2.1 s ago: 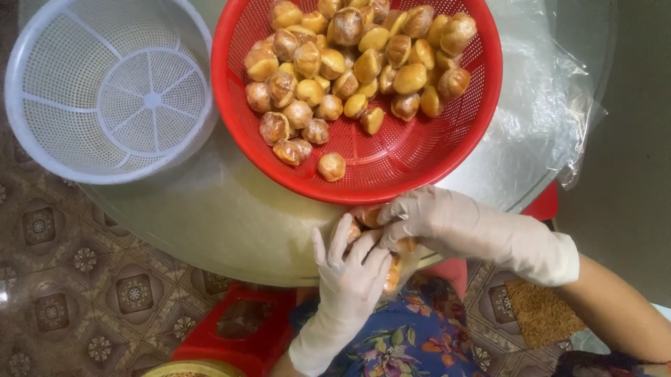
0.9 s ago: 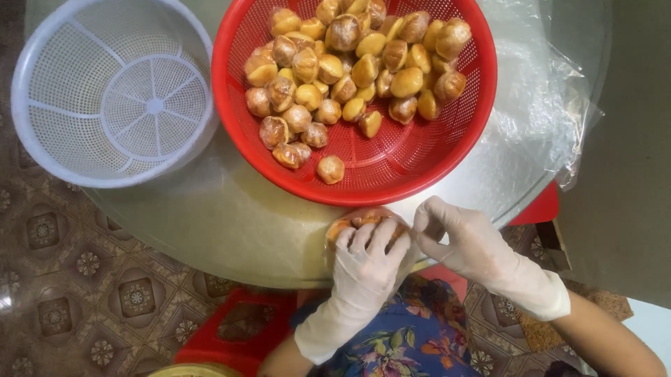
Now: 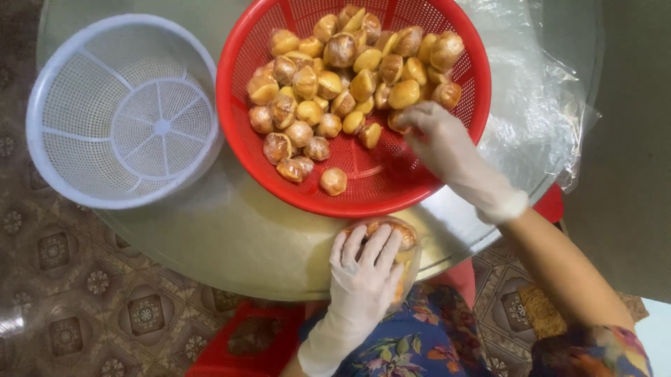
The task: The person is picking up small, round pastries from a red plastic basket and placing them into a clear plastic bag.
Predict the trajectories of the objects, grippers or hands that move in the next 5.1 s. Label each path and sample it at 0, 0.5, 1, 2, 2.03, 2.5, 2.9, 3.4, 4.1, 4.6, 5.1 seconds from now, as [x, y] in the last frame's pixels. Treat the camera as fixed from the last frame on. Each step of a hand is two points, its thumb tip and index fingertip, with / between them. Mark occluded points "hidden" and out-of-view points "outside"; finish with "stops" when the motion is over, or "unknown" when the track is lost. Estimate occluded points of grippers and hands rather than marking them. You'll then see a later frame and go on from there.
small round golden pastry: [404, 94] [414, 75] [403, 100] [397, 276] [398, 275] [406, 268] [411, 266] [404, 266] [405, 268] [408, 264] [409, 264]
left hand: [399, 260]/[396, 231] [400, 260]/[394, 232] [383, 257]/[386, 238] [406, 290]/[397, 260] [407, 291]/[397, 260] [406, 286]/[399, 249] [404, 279]/[404, 256] [335, 267]/[343, 247] [325, 274]/[326, 243] [342, 262]/[334, 231] [334, 251]/[335, 226]
right hand: [411, 137]/[396, 128] [401, 115]/[394, 91] [398, 112]/[397, 100] [409, 279]/[422, 287] [410, 277]/[425, 289] [421, 276]/[433, 293] [423, 275]/[433, 292] [429, 256]/[424, 260] [416, 250]/[411, 225] [409, 240]/[414, 223] [403, 227]/[408, 220]

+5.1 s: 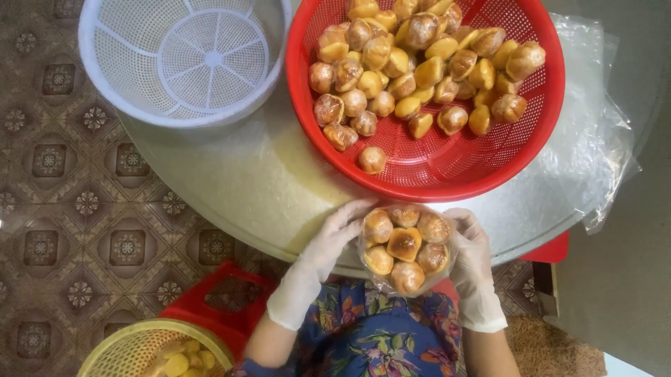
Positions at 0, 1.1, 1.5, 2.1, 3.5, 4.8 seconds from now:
clear plastic bag of pastries: [406, 248] [408, 253] [411, 254] [411, 251] [417, 252] [423, 254]
left hand: [367, 225]/[372, 202] [367, 258]/[366, 219] [370, 252]/[370, 225] [348, 244]/[356, 223] [385, 287]/[369, 235] [425, 269]/[435, 266]
right hand: [438, 220]/[443, 216] [444, 220]/[454, 233] [447, 230]/[455, 238] [459, 225]/[482, 239] [469, 288]/[501, 260] [476, 303]/[454, 301]

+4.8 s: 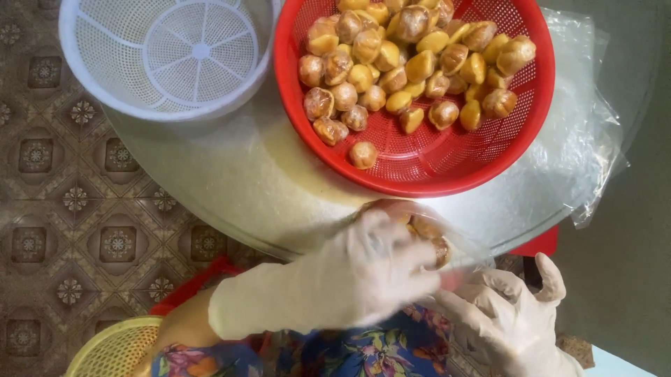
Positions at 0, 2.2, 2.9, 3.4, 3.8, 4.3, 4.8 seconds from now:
clear plastic bag of pastries: [414, 248] [422, 262] [427, 262] [422, 262] [420, 264] [420, 244] [414, 238]
left hand: [416, 264]/[426, 260] [342, 230]/[337, 262] [345, 209]/[338, 266] [350, 230]/[337, 265] [403, 258]/[428, 259] [381, 222]/[384, 245] [370, 237]/[374, 246]
right hand: [467, 297]/[445, 295] [549, 254]/[488, 256] [532, 304]/[489, 295] [521, 323]/[496, 298] [485, 353]/[455, 305] [492, 293]/[480, 275] [498, 289]/[494, 269]

